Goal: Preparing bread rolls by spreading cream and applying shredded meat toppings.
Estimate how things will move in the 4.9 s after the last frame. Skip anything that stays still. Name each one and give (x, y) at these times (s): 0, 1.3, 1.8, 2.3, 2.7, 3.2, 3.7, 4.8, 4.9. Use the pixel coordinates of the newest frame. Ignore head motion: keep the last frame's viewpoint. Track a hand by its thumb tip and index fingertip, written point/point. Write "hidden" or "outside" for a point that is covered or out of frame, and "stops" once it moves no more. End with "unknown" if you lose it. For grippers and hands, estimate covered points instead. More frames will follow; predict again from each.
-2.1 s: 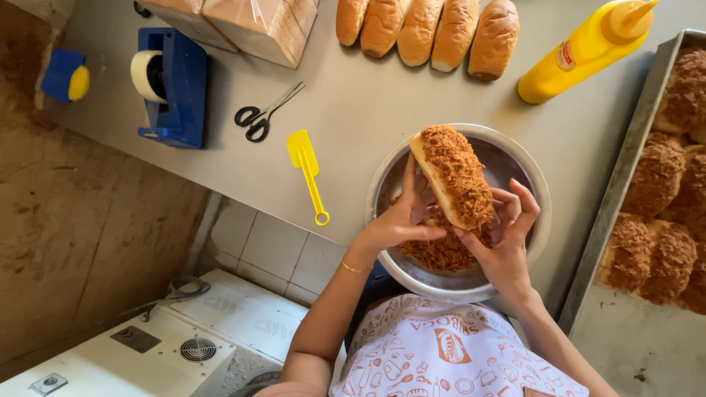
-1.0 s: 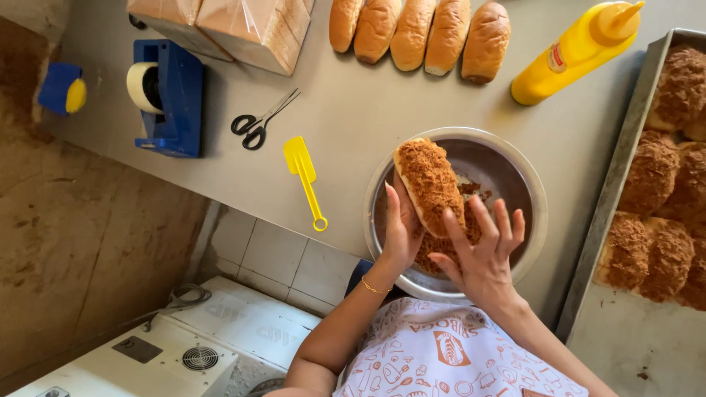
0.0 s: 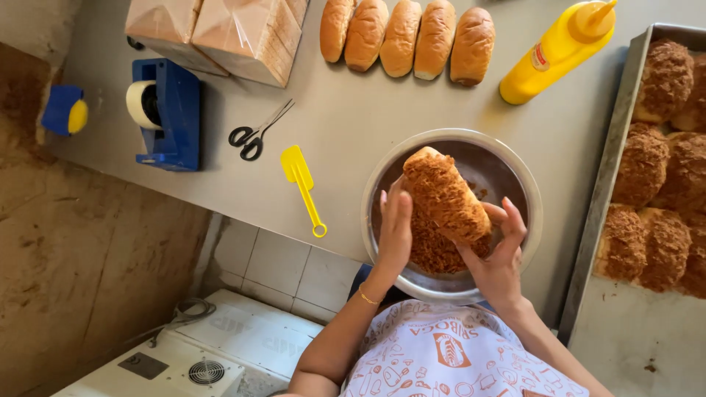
bread roll topped with shredded meat: (446, 195) (565, 284) (492, 233) (487, 213) (578, 248) outside outside outside outside
left hand: (403, 191)/(405, 162) (494, 231)/(516, 236) (442, 213)/(466, 214) (451, 216)/(438, 182) (557, 262)/(523, 201) (699, 343)/(703, 310) (705, 336)/outside outside outside
right hand: (454, 241)/(511, 200) (615, 311)/(646, 230) (547, 230)/(535, 159) (463, 269)/(524, 228) (537, 295)/(642, 277) (673, 386)/outside outside outside outside

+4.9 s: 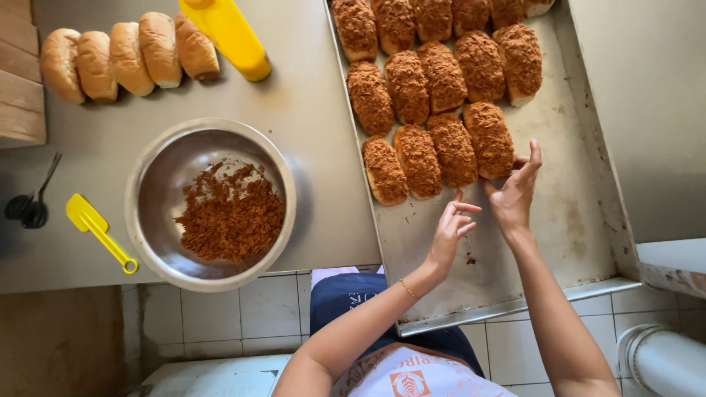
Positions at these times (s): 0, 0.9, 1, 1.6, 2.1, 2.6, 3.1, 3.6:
bread roll topped with shredded meat: (489, 140) (451, 146) (451, 146) hidden hidden hidden hidden hidden
steel bowl of shredded meat: (211, 205) (211, 205) (211, 205) (199, 213) (222, 191) stops
yellow squeeze bottle: (229, 33) (229, 33) (229, 33) (220, 21) (230, 27) (196, 18) stops
plain bread roll: (196, 49) (196, 49) (196, 49) (196, 49) (196, 49) (215, 44) (17, 43) (49, 146)
left hand: (467, 218)/(477, 213) (199, 234)/(180, 210) (218, 238)/(169, 207) (155, 244)/(132, 223) (120, 195)/(105, 174) (81, 77)/(59, 71) (71, 141)/(42, 122) (56, 174)/(32, 151)
right hand: (481, 183)/(534, 142) (249, 233)/(247, 226) (238, 238)/(248, 217) (249, 33)/(216, 35) (235, 60)/(221, 58) (212, 52)/(245, 19) (41, 72)/(81, 35) (85, 148)/(108, 104)

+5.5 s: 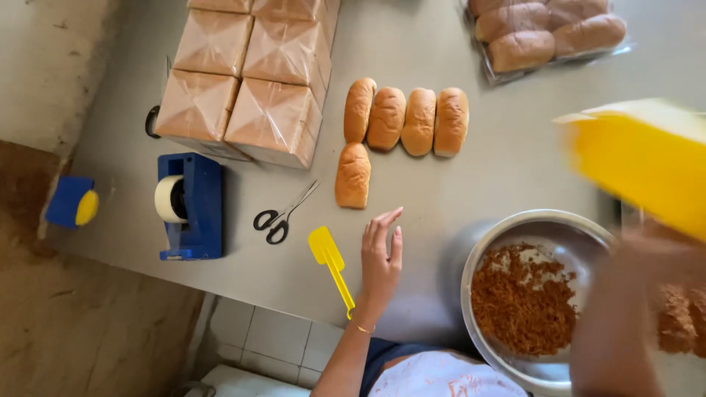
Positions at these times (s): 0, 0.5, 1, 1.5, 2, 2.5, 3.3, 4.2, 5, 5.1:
yellow squeeze bottle: (645, 165) (601, 167) (599, 169) (568, 180) (458, 218) (460, 206) (511, 114) (502, 38) (520, 61) (519, 67)
left hand: (399, 228)/(404, 206) (396, 231)/(398, 211) (419, 239)/(423, 217) (442, 254)/(430, 201) (452, 259)/(468, 234) (470, 253)/(432, 197) (402, 137)/(381, 99) (362, 216)/(355, 193) stops
right hand: (588, 194)/(615, 166) (612, 174)/(646, 157) (617, 184)/(656, 174) (537, 201)/(564, 172) (473, 226)/(465, 162) (457, 217)/(460, 179) (529, 103)/(516, 97) (487, 23)/(519, 9) (496, 62)/(526, 50) (495, 68)/(525, 56)

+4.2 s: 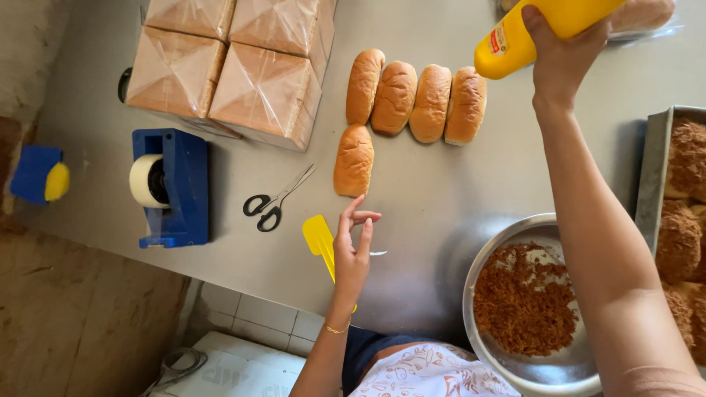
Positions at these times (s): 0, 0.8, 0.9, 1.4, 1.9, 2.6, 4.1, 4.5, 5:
yellow squeeze bottle: (546, 28) (566, 60) (564, 68) (605, 99) (595, 120) (519, 215) stops
plain bread roll: (353, 161) (353, 161) (353, 161) (353, 161) (353, 161) (359, 152) (246, 358) (243, 351) (242, 351)
left hand: (370, 225)/(364, 198) (372, 226)/(365, 200) (372, 226)/(365, 200) (357, 233)/(350, 208) (329, 246)/(314, 222) (374, 166)/(329, 138) (215, 377)/(236, 351) (216, 366)/(230, 342) (215, 367)/(230, 343)
right hand: (532, 9)/outside (538, 59)/(577, 47) (536, 66)/(574, 55) (639, 85)/(614, 79) (593, 120)/(534, 129) (583, 190)/(548, 178) (324, 243)/(319, 229) (321, 180)/(325, 167) (278, 181)/(279, 167)

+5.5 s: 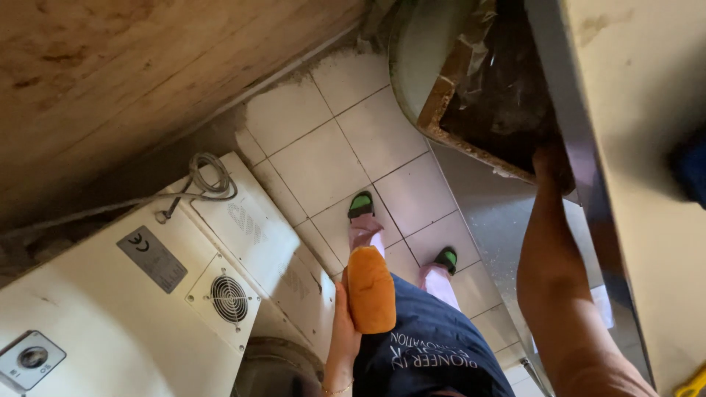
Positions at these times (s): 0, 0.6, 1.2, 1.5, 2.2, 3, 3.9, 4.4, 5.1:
plain bread roll: (371, 290) (423, 314) outside outside outside outside outside outside outside
checked wiping cloth: hidden (558, 249) outside outside outside outside outside outside outside
left hand: (338, 284)/(359, 263) (387, 291)/(407, 271) outside/(634, 362) outside outside (651, 373)/(647, 385) outside outside outside
right hand: (542, 141)/(551, 142) (576, 275)/(579, 263) outside outside outside outside outside outside outside

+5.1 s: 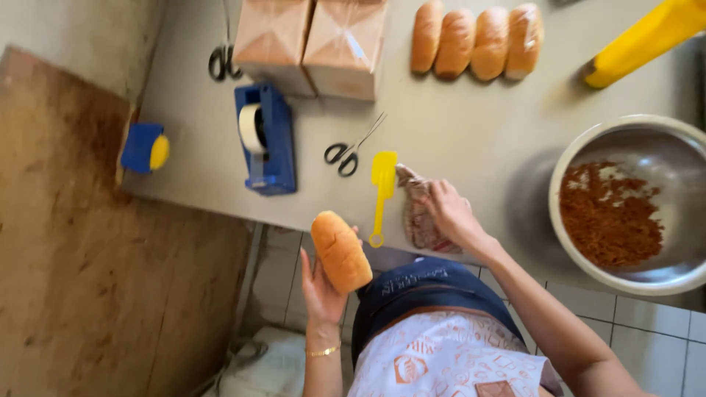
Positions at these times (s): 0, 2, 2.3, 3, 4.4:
yellow squeeze bottle: (646, 42) (636, 54) (617, 30) (663, 58) (584, 44)
plain bread roll: (341, 253) (427, 169) (438, 172) (431, 177) (453, 184)
checked wiping cloth: (425, 212) (448, 232) stops
left hand: (302, 246)/(329, 227) (386, 162)/(421, 151) (394, 161)/(429, 149) (394, 161)/(425, 153) (416, 170)/(442, 163)
right hand: (430, 194)/(429, 190) (624, 89)/(666, 42) (674, 58)/(673, 29) (591, 68)/(654, 19) (576, 64)/outside

